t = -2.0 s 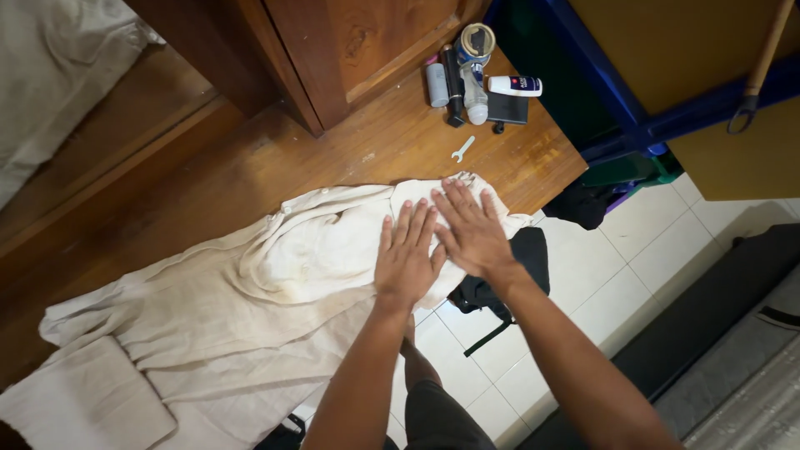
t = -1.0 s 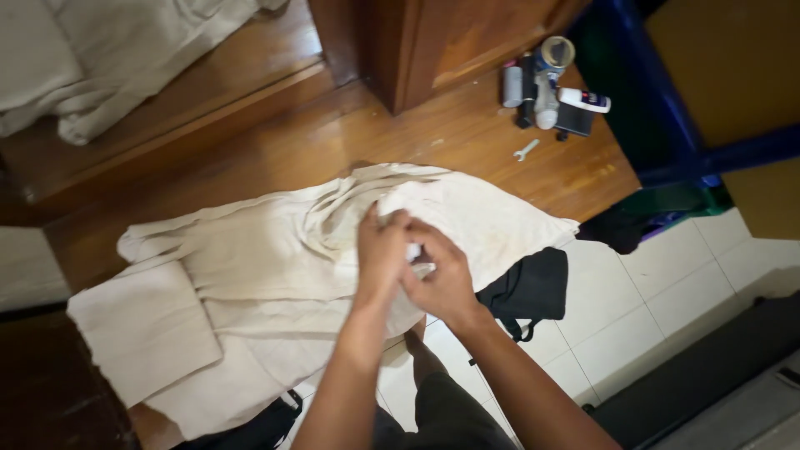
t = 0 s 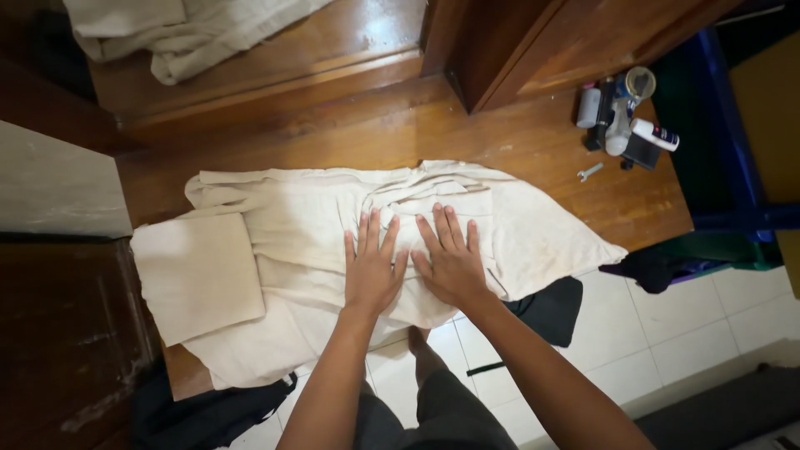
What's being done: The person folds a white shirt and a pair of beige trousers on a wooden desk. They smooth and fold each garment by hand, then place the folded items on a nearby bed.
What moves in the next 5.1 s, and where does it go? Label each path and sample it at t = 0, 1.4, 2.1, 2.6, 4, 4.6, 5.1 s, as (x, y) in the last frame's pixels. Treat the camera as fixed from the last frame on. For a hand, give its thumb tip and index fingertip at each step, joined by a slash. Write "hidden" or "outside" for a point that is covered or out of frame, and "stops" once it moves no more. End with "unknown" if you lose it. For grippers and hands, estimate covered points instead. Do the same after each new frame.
off-white long-sleeved shirt: (350, 256) (401, 250) (418, 271) (432, 279) (426, 288) (381, 189) (373, 191)
left hand: (405, 252)/(394, 219) (298, 279)/(272, 269) (326, 277)/(315, 250) (348, 268)/(314, 244) (394, 281)/(388, 249) (359, 201)/(348, 130) (301, 200)/(299, 170)
right hand: (417, 255)/(422, 217) (296, 287)/(308, 238) (439, 253)/(432, 237) (479, 246)/(503, 221) (460, 283)/(465, 256) (442, 204)/(429, 150) (435, 230)/(444, 189)

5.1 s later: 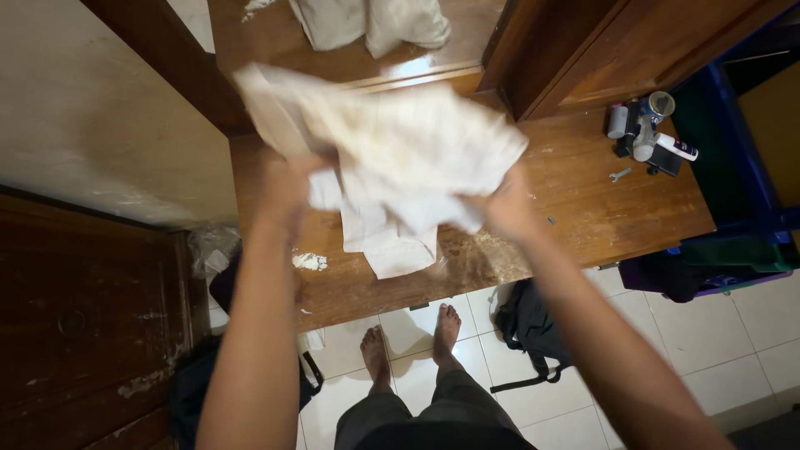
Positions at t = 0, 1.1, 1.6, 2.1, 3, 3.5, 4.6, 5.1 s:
off-white long-sleeved shirt: (394, 156) (407, 260) (417, 263) (407, 253) (428, 259) (434, 168) (425, 198) (433, 206)
left hand: (333, 156)/(329, 131) (381, 235)/(359, 178) (358, 311)/(365, 280) (273, 262)/(278, 246) (309, 220)/(298, 194) (298, 95)/(278, 46) (283, 293)/(276, 280) (361, 253)/(284, 226)
right hand: (454, 190)/(463, 150) (427, 234)/(417, 206) (520, 190)/(517, 186) (583, 271)/(570, 251) (642, 155)/(638, 150) (557, 50)/(558, 54) (557, 207)/(554, 195) (520, 204)/(567, 163)

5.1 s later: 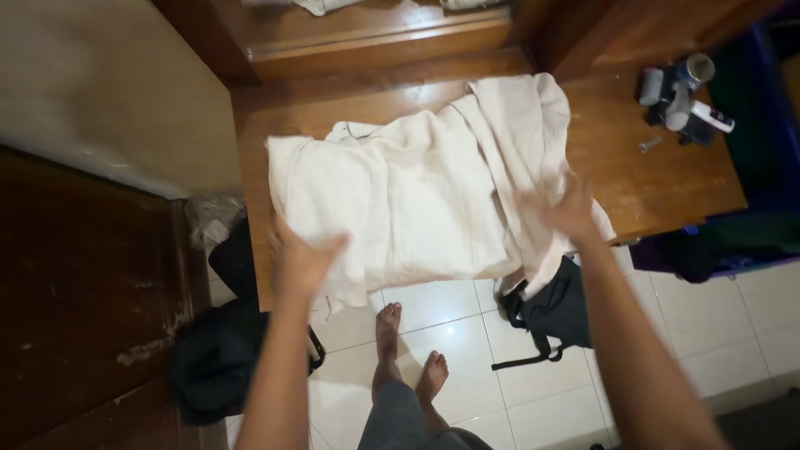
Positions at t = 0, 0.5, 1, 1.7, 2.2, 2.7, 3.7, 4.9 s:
off-white long-sleeved shirt: (425, 194) (415, 200) (409, 200) (426, 209) (414, 210) (407, 173) (428, 196) (425, 230)
left hand: (347, 235)/(272, 204) (254, 282)/(249, 289) (249, 279)/(256, 277) (335, 261)/(316, 235) (368, 249)/(388, 236) (410, 239)/(423, 227) (364, 189)/(375, 176) (222, 241)/(217, 238)
right hand: (516, 198)/(568, 159) (566, 215)/(568, 229) (517, 238)/(554, 201) (534, 218)/(506, 208) (403, 265)/(425, 201) (405, 287)/(415, 221) (491, 250)/(492, 237) (672, 205)/(697, 186)

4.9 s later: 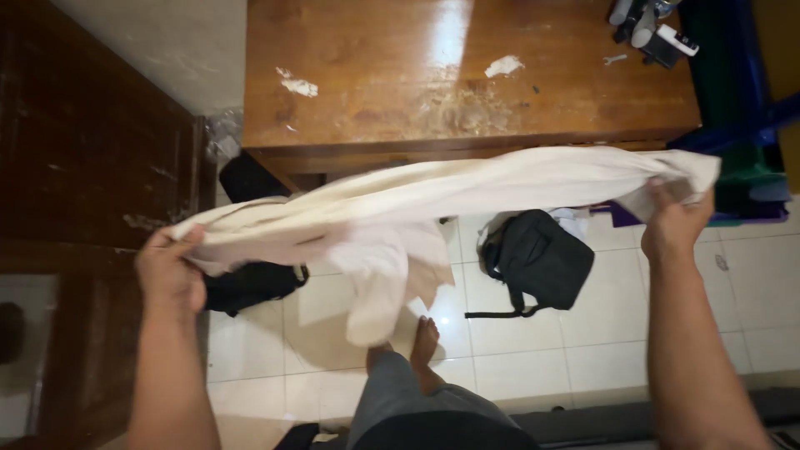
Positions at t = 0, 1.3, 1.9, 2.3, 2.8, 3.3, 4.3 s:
off-white long-sleeved shirt: (412, 212) (398, 155) (389, 173) (407, 164) stops
left hand: (199, 227)/(193, 224) (171, 109)/(132, 94) (229, 127)/(196, 115) (355, 173)/(334, 135) (353, 162)/(318, 132) (386, 165)/(372, 134) (411, 169)/(390, 140)
right hand: (653, 184)/(676, 165) (703, 147)/(711, 129) (637, 146)/(664, 143) (360, 191)/(352, 160) (545, 156)/(547, 128) (452, 166)/(446, 136) (492, 146)/(501, 115)

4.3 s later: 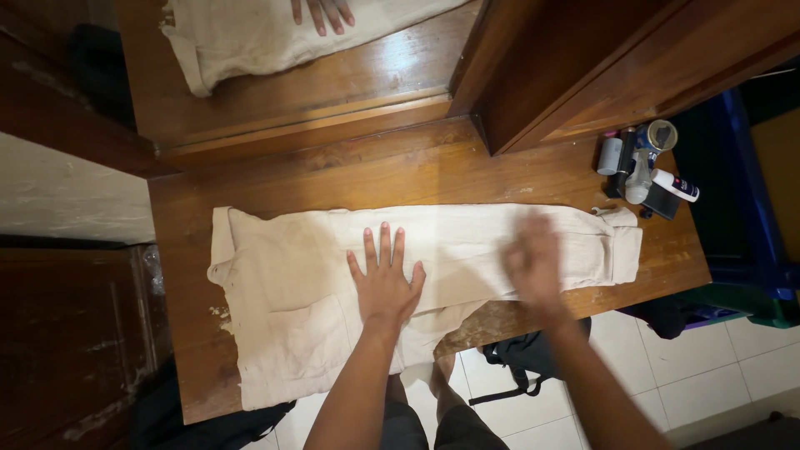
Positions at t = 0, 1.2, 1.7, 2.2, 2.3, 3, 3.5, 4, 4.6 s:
left hand: (419, 266)/(399, 231) (416, 258)/(408, 223) (369, 237)/(335, 199) (469, 292)/(454, 251) (456, 293)/(437, 250) (419, 298)/(401, 266) (343, 285)/(316, 258) (343, 263)/(317, 237) (311, 299)/(293, 269)
right hand: (508, 251)/(519, 217) (419, 260)/(417, 231) (544, 241)/(563, 208) (470, 300)/(468, 265) (488, 295)/(491, 259) (449, 316)/(446, 278) (436, 256)/(451, 208) (385, 288)/(382, 247) (347, 266)/(345, 228)

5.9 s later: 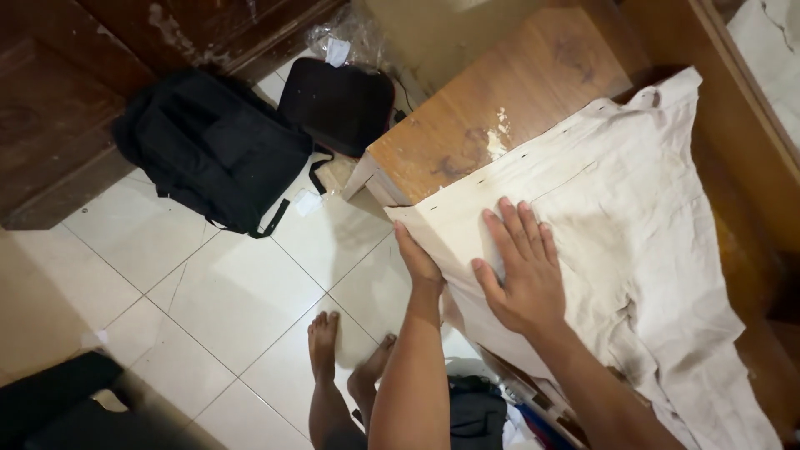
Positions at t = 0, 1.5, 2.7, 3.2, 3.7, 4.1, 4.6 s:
off-white long-sleeved shirt: (612, 269) outside (744, 201) outside outside outside (753, 204)
left hand: (398, 224)/(406, 202) (775, 295)/(771, 257) outside outside outside outside outside
right hand: (477, 258)/(489, 208) outside outside outside outside outside outside

